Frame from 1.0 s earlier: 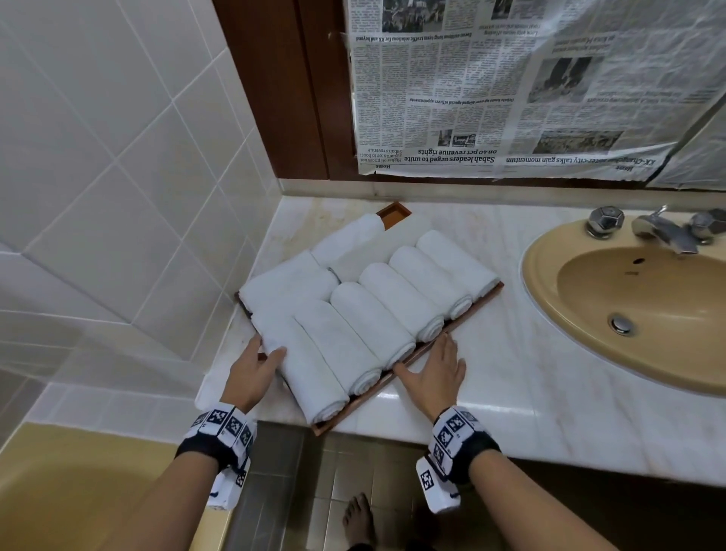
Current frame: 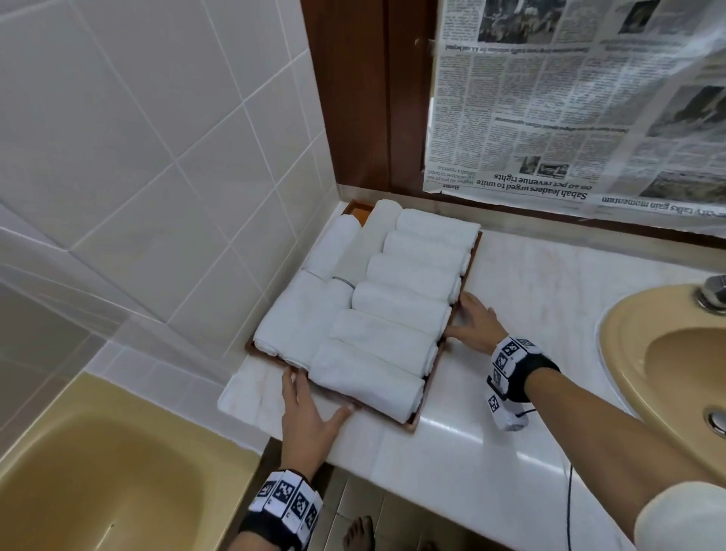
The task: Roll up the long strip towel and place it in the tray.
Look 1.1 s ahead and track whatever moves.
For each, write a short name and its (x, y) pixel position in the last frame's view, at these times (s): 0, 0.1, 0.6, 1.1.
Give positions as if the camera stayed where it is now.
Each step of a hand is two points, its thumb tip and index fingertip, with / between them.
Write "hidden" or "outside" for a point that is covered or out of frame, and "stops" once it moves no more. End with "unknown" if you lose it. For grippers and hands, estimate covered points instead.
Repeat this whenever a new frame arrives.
wooden tray of rolled white towels: (374, 302) (373, 300) (371, 301) (367, 288)
left hand: (354, 404)/(303, 366) (357, 398)/(301, 366) (358, 398)/(289, 368) (362, 379)/(293, 356)
right hand: (439, 330)/(453, 291) (437, 325)/(449, 288) (400, 426)/(437, 357) (402, 403)/(439, 340)

